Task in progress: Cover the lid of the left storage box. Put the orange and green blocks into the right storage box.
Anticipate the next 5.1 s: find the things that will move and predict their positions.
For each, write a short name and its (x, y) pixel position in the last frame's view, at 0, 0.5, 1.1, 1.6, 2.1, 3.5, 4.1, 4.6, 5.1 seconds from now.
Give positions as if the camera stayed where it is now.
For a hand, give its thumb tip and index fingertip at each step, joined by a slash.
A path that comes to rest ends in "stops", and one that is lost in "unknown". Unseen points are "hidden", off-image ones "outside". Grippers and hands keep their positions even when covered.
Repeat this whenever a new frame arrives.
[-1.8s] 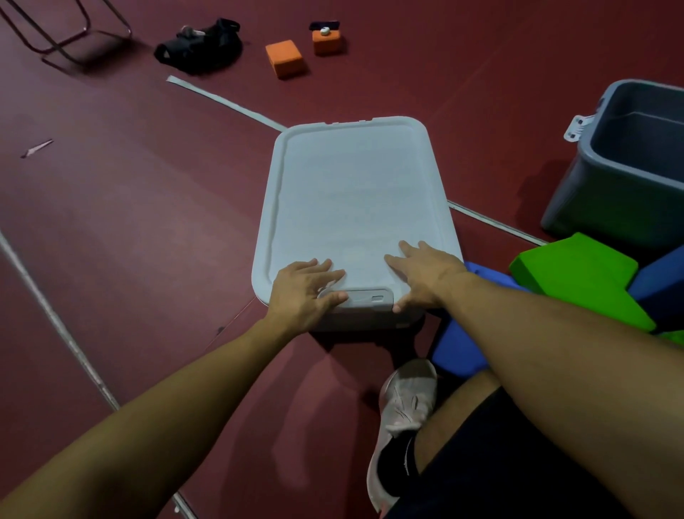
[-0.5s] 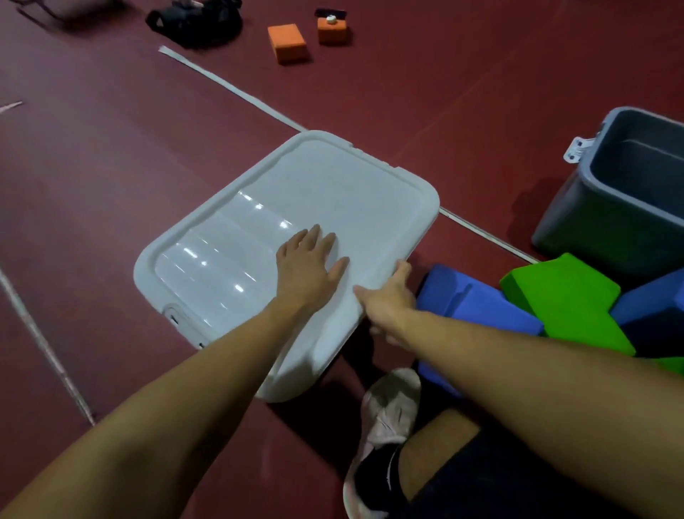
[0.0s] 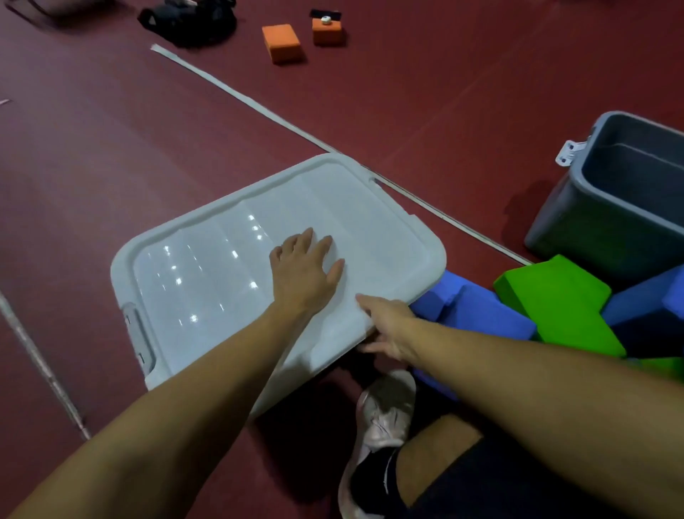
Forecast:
storage box with white lid: (273, 276) (263, 286) (276, 271) (276, 279) (265, 300) (180, 258) hidden hidden hidden
left hand: (338, 259)/(326, 238) (356, 250)/(337, 227) (363, 249)/(339, 224) (361, 249)/(340, 224) (397, 304)/(366, 266) (477, 211)/(466, 175) outside outside outside
right hand: (354, 297)/(361, 304) (386, 280)/(449, 283) (381, 248)/(416, 232) (383, 251)/(403, 229) (401, 287)/(428, 264) (496, 221)/(523, 155) outside outside outside

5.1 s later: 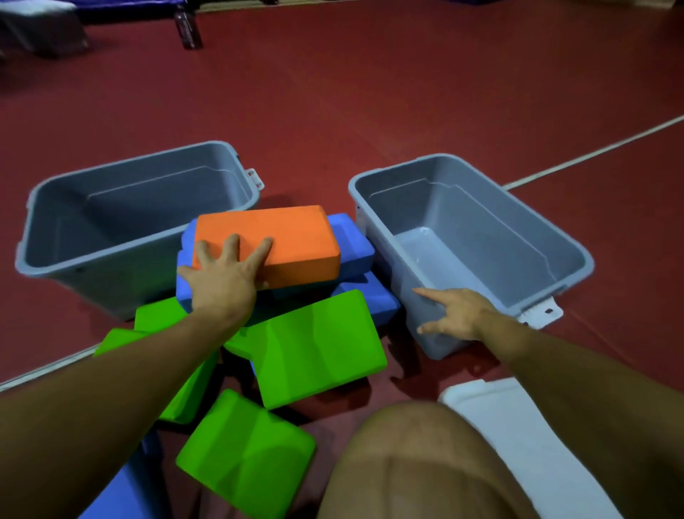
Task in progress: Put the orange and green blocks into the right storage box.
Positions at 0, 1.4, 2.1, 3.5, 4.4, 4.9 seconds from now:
open gray storage box: (468, 246) (488, 300) stops
orange foam block: (267, 246) (290, 267) (280, 283) (492, 272) (467, 341) (463, 348)
green foam block: (317, 348) (317, 348) (313, 351) (545, 318) (528, 342) (524, 345)
left hand: (266, 274)/(267, 232) (281, 304)/(278, 255) (308, 325)/(306, 269) (507, 292)/(487, 239) (457, 360)/(451, 320) (456, 357)/(448, 316)
right hand: (417, 331)/(416, 289) (361, 334)/(381, 314) (339, 327)/(366, 314) (578, 333)/(592, 278) (564, 354)/(534, 311) (556, 359)/(526, 316)

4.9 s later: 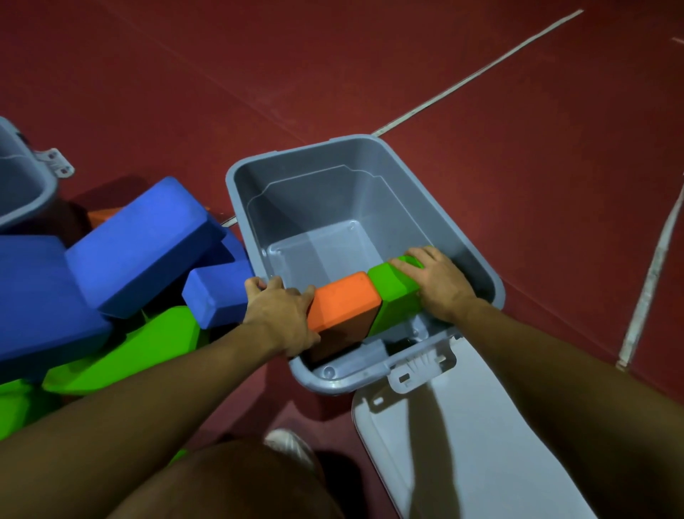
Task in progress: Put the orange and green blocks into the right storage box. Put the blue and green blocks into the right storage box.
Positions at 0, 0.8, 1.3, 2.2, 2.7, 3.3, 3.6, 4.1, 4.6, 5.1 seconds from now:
blue foam block: (43, 302) (43, 302) (43, 302) (4, 311) outside outside outside (140, 171) (316, 189) (328, 241)
blue foam block: (142, 246) (142, 246) (142, 246) (113, 260) (53, 317) (9, 339) outside (282, 159) (407, 183) (383, 229)
left hand: (324, 329)/(314, 285) (304, 299)/(297, 261) (118, 297)/(107, 266) outside outside outside outside (82, 173)/(13, 29) (313, 194)/(281, 124) (324, 254)/(298, 213)
right hand: (427, 299)/(395, 264) (367, 277)/(366, 239) (183, 249)/(205, 221) (136, 237)/(174, 202) (84, 311)/(35, 252) (13, 311)/outside outside (304, 136)/(247, 51) (425, 177)/(399, 129) (399, 230)/(369, 207)

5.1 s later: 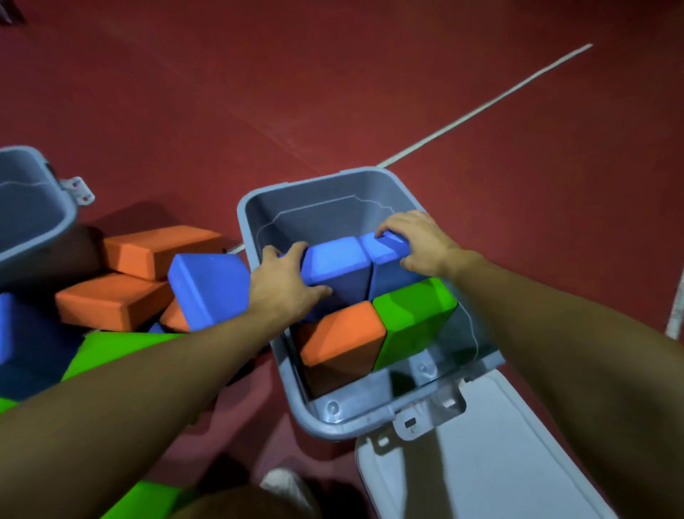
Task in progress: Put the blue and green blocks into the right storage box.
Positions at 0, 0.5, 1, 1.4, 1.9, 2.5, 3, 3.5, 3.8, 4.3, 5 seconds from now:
blue foam block: (336, 273) (337, 292) (336, 293) (336, 289) (338, 290) (336, 291) (336, 292) (338, 292) (327, 295) stops
blue foam block: (391, 262) (379, 279) (389, 277) (381, 274) (381, 276) (382, 281) (385, 275) (387, 276) stops
green foam block: (112, 351) (112, 351) (112, 351) (112, 351) (112, 351) (112, 351) (112, 351) (112, 351) (112, 351) (112, 351) (111, 373)
left hand: (331, 288)/(306, 246) (329, 307)/(308, 286) (350, 320)/(327, 278) (329, 299)/(322, 273) (325, 303)/(326, 274) (320, 302)/(329, 278) (354, 330)/(331, 277) (356, 331)/(329, 278) (355, 328)/(321, 288) (220, 298)/(199, 290) (199, 405)/(173, 342)
right hand: (407, 263)/(377, 240) (394, 290)/(376, 271) (371, 291)/(372, 263) (377, 291)/(364, 256) (387, 293)/(363, 258) (378, 287)/(365, 261) (365, 283)/(367, 263) (370, 278)/(365, 264) (368, 279)/(366, 263) (225, 290)/(225, 264) (212, 345)/(190, 303)

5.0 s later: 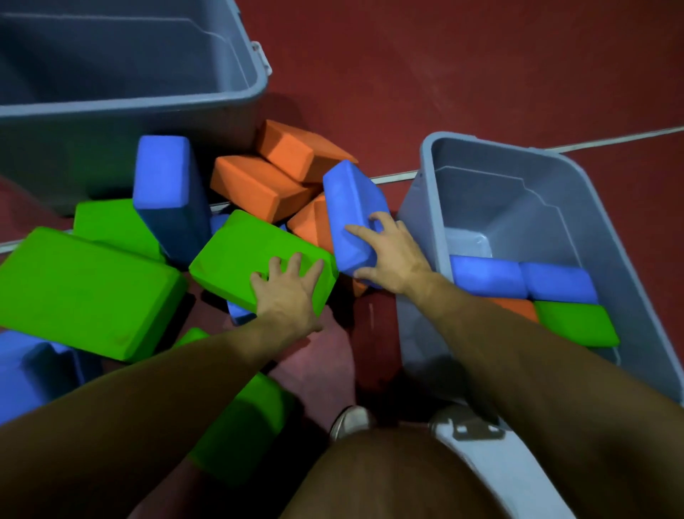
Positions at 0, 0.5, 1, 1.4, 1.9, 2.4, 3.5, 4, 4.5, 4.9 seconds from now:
green foam block: (262, 260) (255, 243) (264, 219) (310, 118) outside (547, 196) (487, 241) (479, 248) (475, 245) (475, 238)
blue foam block: (356, 217) (357, 188) (371, 194) (469, 124) outside (585, 213) (538, 249) stops
left hand: (327, 325)/(320, 255) (318, 273)/(326, 241) (315, 252)/(316, 192) (375, 192)/(381, 57) outside (541, 227)/(562, 175) (499, 258)/(500, 226) (506, 286)/(496, 233) (503, 284)/(492, 230) (512, 287)/(492, 228)
right hand: (356, 275)/(350, 225) (345, 225)/(354, 188) (364, 218)/(391, 159) (464, 160)/(551, 68) outside (601, 240)/(614, 178) (527, 256)/(520, 227) (527, 255)/(520, 229) (529, 249)/(523, 229) (526, 244)/(519, 230)

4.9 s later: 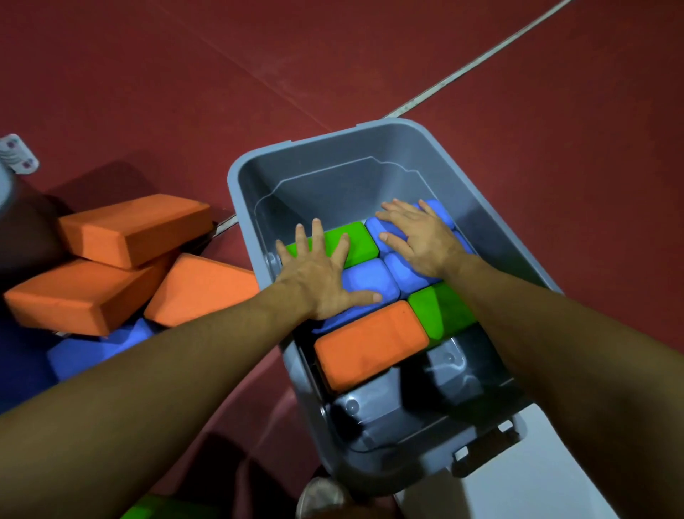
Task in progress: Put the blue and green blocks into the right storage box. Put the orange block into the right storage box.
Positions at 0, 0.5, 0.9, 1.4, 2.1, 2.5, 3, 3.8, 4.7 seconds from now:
orange foam block: (85, 294) (85, 294) (85, 294) (85, 294) (101, 289) (72, 268) (51, 113) (291, 169) (315, 211)
orange foam block: (135, 229) (135, 229) (135, 229) (135, 229) (136, 222) (126, 178) (193, 11) (399, 136) (386, 192)
left hand: (378, 293)/(344, 231) (386, 342)/(360, 242) (369, 314)/(347, 232) (141, 291)/(107, 254) (89, 330)/(87, 278) (91, 293)/(40, 230) (81, 143)/outside (329, 174)/(296, 110) (345, 216)/(342, 177)
right hand: (384, 233)/(381, 215) (384, 231)/(380, 214) (370, 225)/(369, 204) (140, 235)/(143, 202) (132, 262)/(117, 224) (101, 209)/(120, 162) (151, 14)/outside (442, 133)/(442, 79) (428, 192)/(402, 158)

